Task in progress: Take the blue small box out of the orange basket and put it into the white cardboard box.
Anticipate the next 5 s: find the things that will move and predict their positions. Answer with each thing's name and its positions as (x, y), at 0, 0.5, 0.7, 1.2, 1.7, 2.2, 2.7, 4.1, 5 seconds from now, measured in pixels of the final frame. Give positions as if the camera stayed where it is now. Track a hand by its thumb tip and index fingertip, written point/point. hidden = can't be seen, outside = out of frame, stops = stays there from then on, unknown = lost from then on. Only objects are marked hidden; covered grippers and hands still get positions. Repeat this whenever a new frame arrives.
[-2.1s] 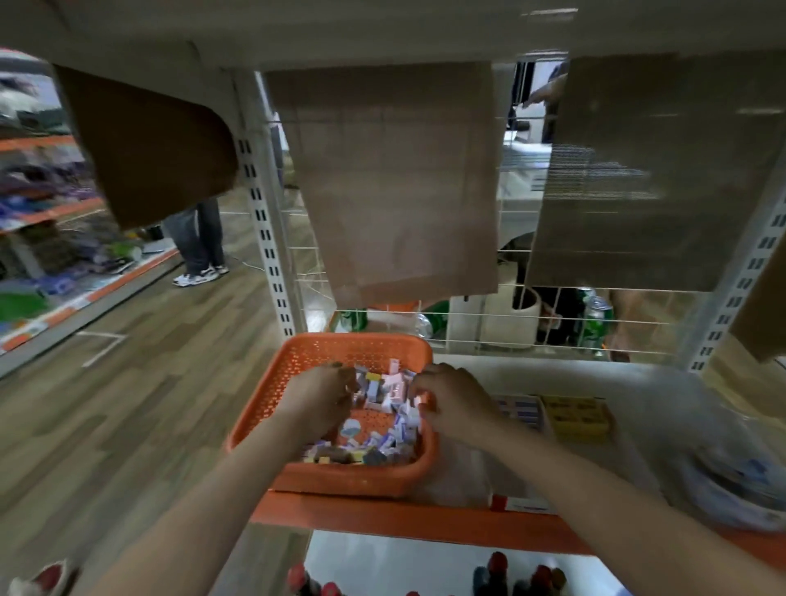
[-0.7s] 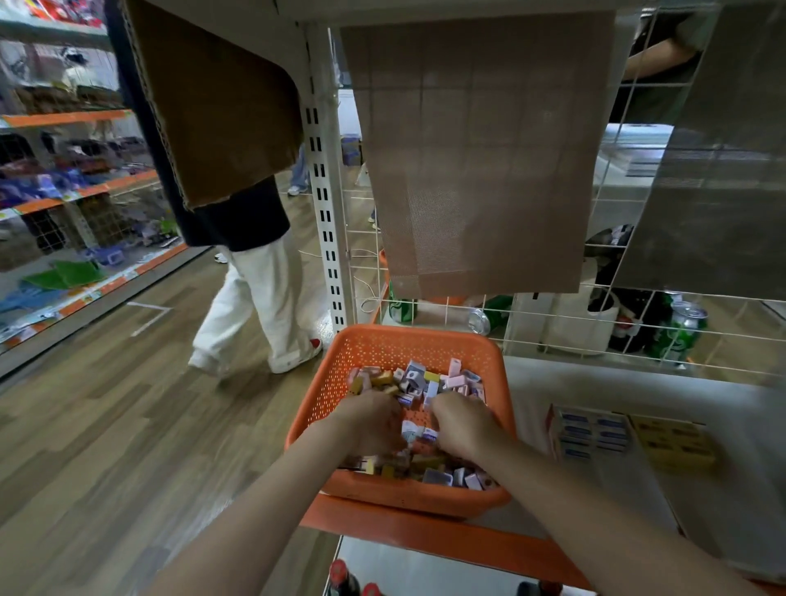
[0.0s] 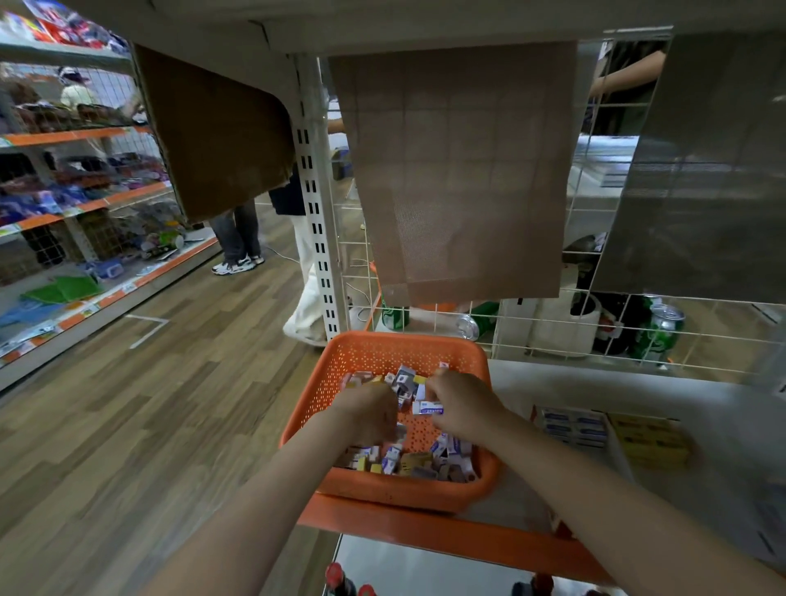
small blue and white box: (427, 407) (498, 385) (537, 387) (610, 411) (560, 441) stops
small blue and white box: hidden (439, 392) (468, 389) (535, 399) (533, 404) (530, 407) (558, 413) (566, 437) (591, 441)
left hand: (392, 430)/(391, 416) (438, 388)/(440, 377) (468, 385)/(471, 374) (539, 395)/(540, 377) (540, 398)/(540, 382) (539, 402)/(538, 385) (560, 409)/(559, 394) (545, 470)/(540, 460) (376, 395)/(372, 390)
right hand: (436, 407)/(434, 399) (498, 389)/(491, 376) (542, 391)/(533, 376) (615, 420)/(608, 403) (563, 440)/(563, 439) (554, 439)/(551, 442) (561, 422)/(562, 409) (566, 432)/(555, 415) (422, 435)/(414, 420)

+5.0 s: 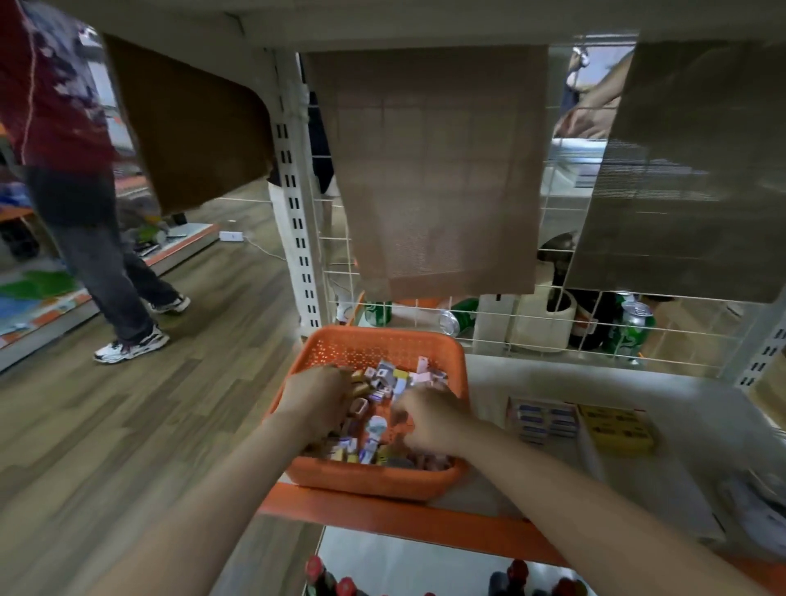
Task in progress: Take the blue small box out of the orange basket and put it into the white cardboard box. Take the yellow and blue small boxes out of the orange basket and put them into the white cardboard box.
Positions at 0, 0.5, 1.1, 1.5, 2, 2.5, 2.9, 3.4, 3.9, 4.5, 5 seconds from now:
small yellow box: hidden (384, 435) (388, 416) (400, 400) (496, 370) (647, 411) (659, 431) (634, 453) (619, 449) stops
small yellow box: hidden hidden hidden (361, 408) (436, 386) (554, 410) (579, 421) (579, 427) (564, 425) (567, 426) (588, 422)
left hand: (355, 388)/(351, 383) (323, 396)/(340, 367) (314, 409)/(328, 405) (360, 416)/(358, 396) (445, 401)/(448, 376) (559, 421)/(566, 397) (583, 430)/(591, 408) (586, 436)/(591, 413) (572, 432)/(575, 410) (568, 437)/(580, 410) (602, 440)/(606, 379)
right hand: (400, 427)/(393, 412) (394, 435)/(395, 433) (392, 430)/(384, 408) (406, 413)/(400, 392) (496, 380)/(496, 354) (632, 389)/(617, 391) (652, 447)/(653, 424) (639, 454)/(624, 429) (617, 459)/(599, 447) (618, 443)/(608, 437) (590, 438)/(586, 415)

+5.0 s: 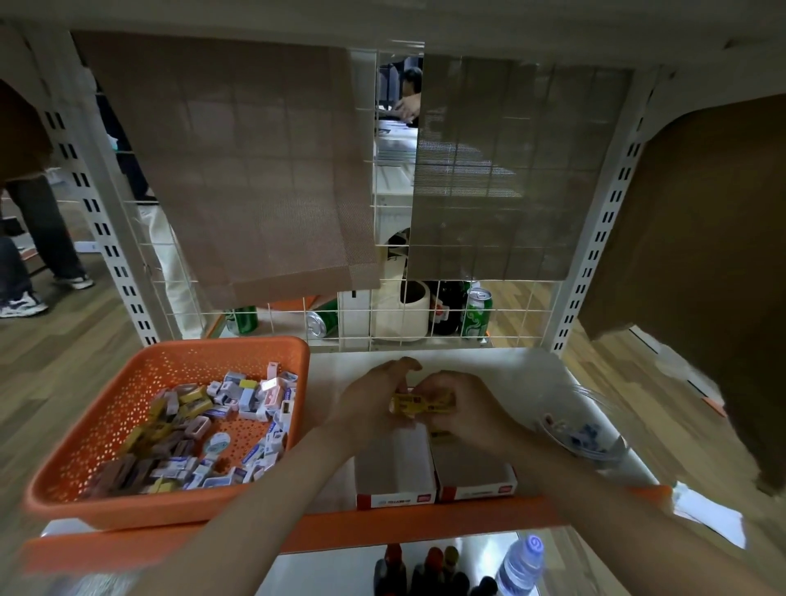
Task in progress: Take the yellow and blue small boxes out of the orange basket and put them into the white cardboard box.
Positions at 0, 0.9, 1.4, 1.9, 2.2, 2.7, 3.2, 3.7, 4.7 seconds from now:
small yellow box: (410, 404) (457, 387) (464, 386) (451, 428) (449, 421) (452, 425) hidden hidden (453, 415)
left hand: (419, 419)/(423, 362) (418, 415)/(418, 402) (449, 439)/(425, 444) (440, 462)/(434, 471) (441, 462)/(432, 467) (438, 463)/(429, 476) (441, 458)/(428, 468) (284, 352)/(278, 347) (132, 385)/(140, 388)
right hand: (414, 418)/(411, 397) (451, 385)/(452, 372) (446, 388)/(463, 376) (453, 423)/(450, 421) (442, 430)/(440, 418) (447, 423)/(440, 418) (445, 418)/(442, 415) (329, 371)/(318, 362) (174, 469)/(155, 464)

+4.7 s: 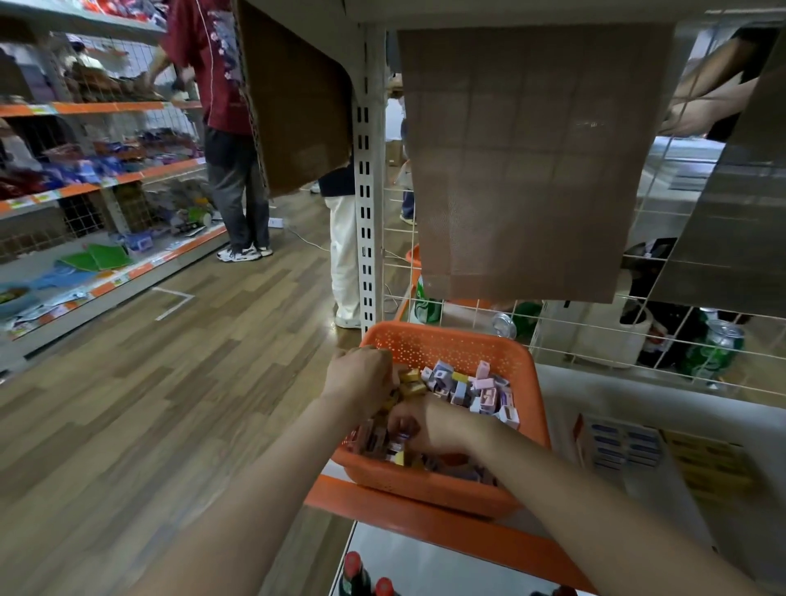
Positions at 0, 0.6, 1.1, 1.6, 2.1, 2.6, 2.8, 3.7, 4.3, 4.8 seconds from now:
small blue and white box: hidden (426, 401) (453, 426) (455, 443) (500, 388) (588, 396) (638, 414) (648, 467) (638, 463) hidden
small blue and white box: hidden hidden hidden hidden (448, 394) (530, 394) (581, 405) (601, 424) (606, 428) (627, 436)
left hand: (388, 359)/(388, 362) (396, 396)/(406, 391) (409, 436)/(422, 441) (404, 447)/(401, 428) (455, 395)/(456, 386) (534, 389)/(542, 373) (583, 402)/(584, 388) (606, 426)/(608, 411) (613, 429)/(624, 396) (632, 433)/(642, 387)
right hand: (406, 444)/(389, 434) (428, 410)/(415, 403) (452, 438)/(451, 418) (468, 434)/(457, 429) (510, 391)/(497, 375) (588, 402)/(586, 393) (641, 422)/(635, 407) (657, 454)/(645, 443) (640, 461)/(627, 451) (625, 450)/(631, 443)

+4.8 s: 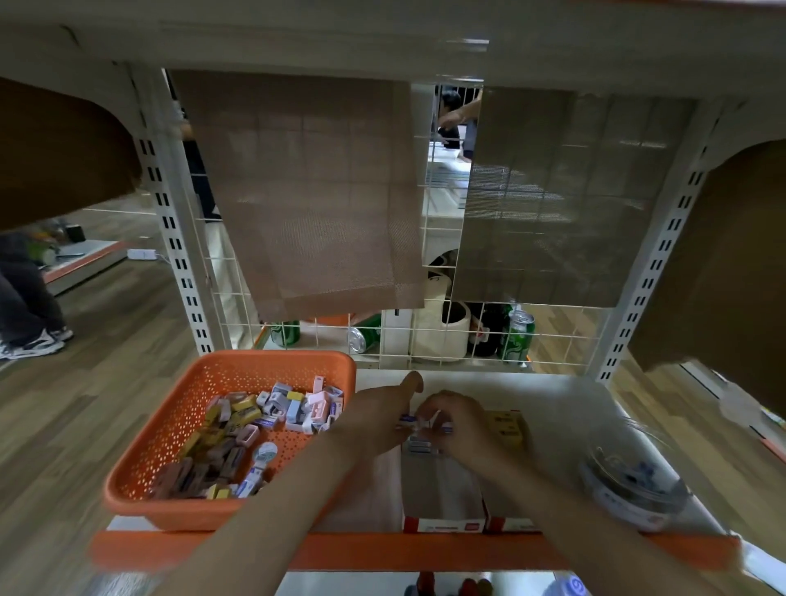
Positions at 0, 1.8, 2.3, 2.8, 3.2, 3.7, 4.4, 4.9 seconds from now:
small blue and white box: (410, 423) (443, 440) (446, 445) stops
small blue and white box: hidden hidden hidden hidden hidden hidden (294, 415) (334, 390)
left hand: (418, 419)/(426, 378) (403, 479)/(409, 452) (405, 478)/(408, 449) (300, 388)/(310, 366) (203, 409)/(215, 389) (202, 418)/(223, 393) (251, 471)/(241, 458) (279, 459)/(250, 449)
right hand: (419, 435)/(416, 428) (451, 434)/(444, 432) (440, 444)/(439, 435) (330, 416)/(327, 408) (253, 468)/(234, 471) (284, 440)/(259, 447) (303, 416)/(273, 378) (339, 397)/(321, 381)

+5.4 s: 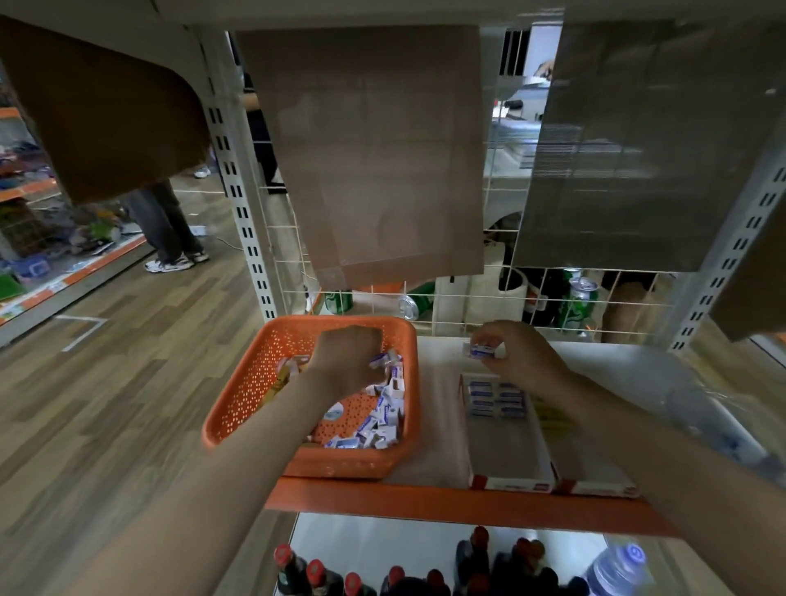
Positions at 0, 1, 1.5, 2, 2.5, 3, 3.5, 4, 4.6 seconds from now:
small blue and white box: (483, 350) (515, 400) (513, 396) (513, 379) (517, 391) (501, 420) hidden hidden (501, 410)
small blue and white box: (382, 360) (471, 394) (470, 392) (479, 384) (516, 400) (497, 425) (476, 419) stops
left hand: (382, 359)/(372, 354) (475, 390)/(472, 373) (475, 390)/(470, 376) (486, 384)/(481, 366) (475, 395)/(472, 372) (473, 428)/(464, 394) (467, 436)/(460, 400) (432, 362)/(434, 345) (273, 369)/(286, 356)
right hand: (483, 360)/(471, 345) (509, 402)/(502, 390) (497, 403)/(493, 382) (485, 391)/(489, 375) (501, 403)/(500, 387) (498, 423)/(489, 407) (477, 417)/(470, 413) (459, 361)/(464, 363) (333, 390)/(309, 384)

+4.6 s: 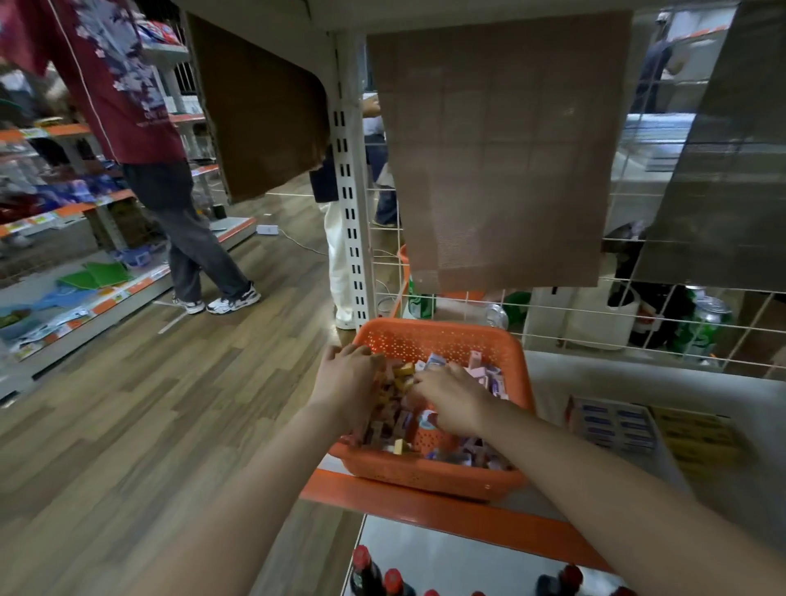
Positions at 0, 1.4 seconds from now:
left hand: (381, 372)/(392, 360) (423, 394)/(405, 362)
right hand: (437, 399)/(410, 390) (470, 385)/(460, 369)

